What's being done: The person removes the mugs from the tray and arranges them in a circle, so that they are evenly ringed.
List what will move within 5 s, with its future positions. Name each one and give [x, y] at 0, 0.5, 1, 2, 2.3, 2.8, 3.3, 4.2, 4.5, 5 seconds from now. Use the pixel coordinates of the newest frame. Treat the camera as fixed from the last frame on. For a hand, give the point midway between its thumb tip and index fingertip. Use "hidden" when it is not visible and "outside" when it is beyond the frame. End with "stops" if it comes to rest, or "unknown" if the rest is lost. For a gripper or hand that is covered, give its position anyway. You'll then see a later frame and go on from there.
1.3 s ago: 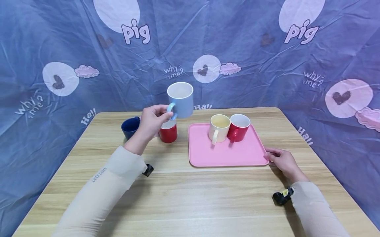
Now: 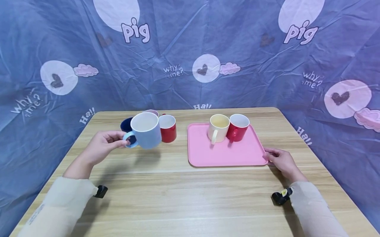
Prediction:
light blue mug: [146, 130] [141, 143] [135, 147] [130, 147] stops
left hand: [130, 142] [123, 151] [119, 153] [114, 152] [113, 150] [113, 148] [109, 140] [114, 102] [133, 95] [167, 97]

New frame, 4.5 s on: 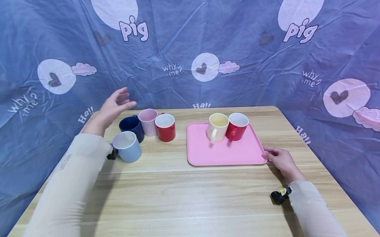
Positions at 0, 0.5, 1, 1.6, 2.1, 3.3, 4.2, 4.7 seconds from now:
pale yellow mug: [218, 127] [218, 127] [218, 127] [218, 127] [218, 127] [216, 124] [208, 124] [195, 132]
left hand: [132, 94] [166, 96] [192, 111] [210, 127] [220, 135] [217, 134] [204, 135] [188, 145]

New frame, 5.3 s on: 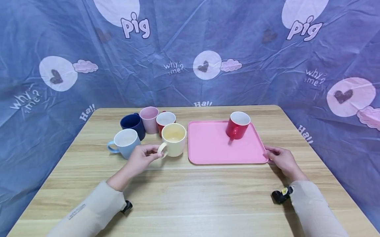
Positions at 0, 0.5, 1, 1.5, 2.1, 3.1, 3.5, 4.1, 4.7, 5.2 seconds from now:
pale yellow mug: [173, 140] [160, 145] [152, 149] [148, 152] stops
left hand: [165, 154] [151, 161] [142, 165] [137, 168] [136, 168] [132, 159] [125, 135] [127, 99] [172, 84] [211, 102]

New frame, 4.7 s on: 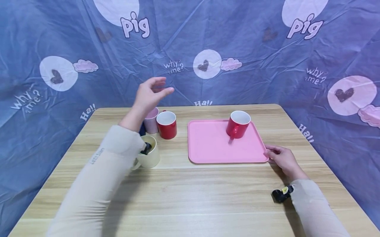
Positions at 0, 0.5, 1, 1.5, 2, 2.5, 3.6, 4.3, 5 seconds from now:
red mug with white inside: [239, 124] [239, 124] [239, 124] [239, 124] [239, 124] [239, 126] [228, 118] [205, 130] [185, 138]
left hand: [172, 83] [210, 101] [230, 121] [241, 131] [241, 132] [238, 135] [224, 127] [199, 141] [182, 151]

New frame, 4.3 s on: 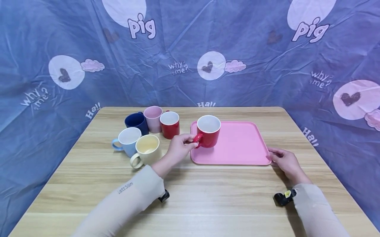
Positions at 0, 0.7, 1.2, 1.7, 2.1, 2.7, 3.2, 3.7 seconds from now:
red mug with white inside: [208, 131] [187, 138] [181, 142] [175, 143] [173, 143] [169, 140] stops
left hand: [201, 141] [184, 152] [180, 157] [176, 157] [175, 157] [175, 155] stops

